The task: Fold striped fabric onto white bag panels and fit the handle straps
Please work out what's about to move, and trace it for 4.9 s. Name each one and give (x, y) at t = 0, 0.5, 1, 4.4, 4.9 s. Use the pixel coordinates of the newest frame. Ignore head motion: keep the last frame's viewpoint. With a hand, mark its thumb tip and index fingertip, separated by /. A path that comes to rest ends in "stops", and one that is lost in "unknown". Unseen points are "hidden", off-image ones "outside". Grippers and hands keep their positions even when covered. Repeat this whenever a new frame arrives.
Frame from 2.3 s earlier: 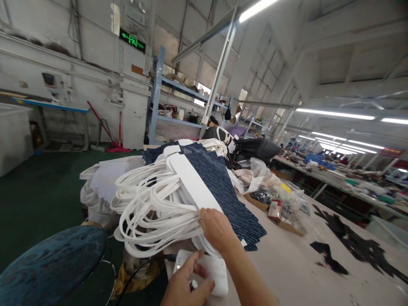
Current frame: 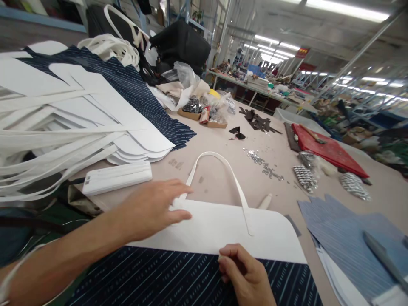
left hand: (186, 209)/(190, 193) (204, 221)/(203, 205) (208, 232)/(207, 224) unknown
right hand: (221, 255)/(219, 256) (214, 259)/(213, 260) (214, 256)/(211, 259) (287, 186)/(292, 187) unknown

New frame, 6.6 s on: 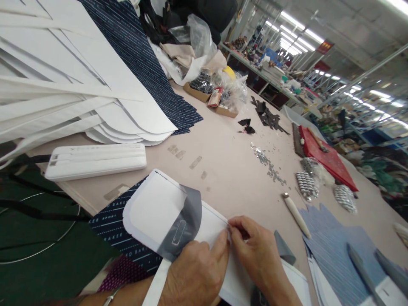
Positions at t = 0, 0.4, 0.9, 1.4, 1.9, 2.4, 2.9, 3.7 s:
white-handled setting tool: (296, 215) (296, 215) (294, 207) (296, 241) (267, 245) (256, 238) (255, 235) hidden
left hand: (221, 270)/(228, 238) (214, 268)/(227, 234) (200, 250)/(224, 233) (208, 276)/(228, 233) (213, 274)/(226, 232) (214, 256)/(225, 234) (217, 260)/(227, 235) (215, 260)/(227, 234)
right hand: (234, 227)/(228, 228) (234, 229)/(227, 229) (288, 203)/(290, 200) (298, 247)/(291, 239) (302, 229)/(294, 237) (287, 225)/(284, 235) (298, 225)/(286, 230) unknown

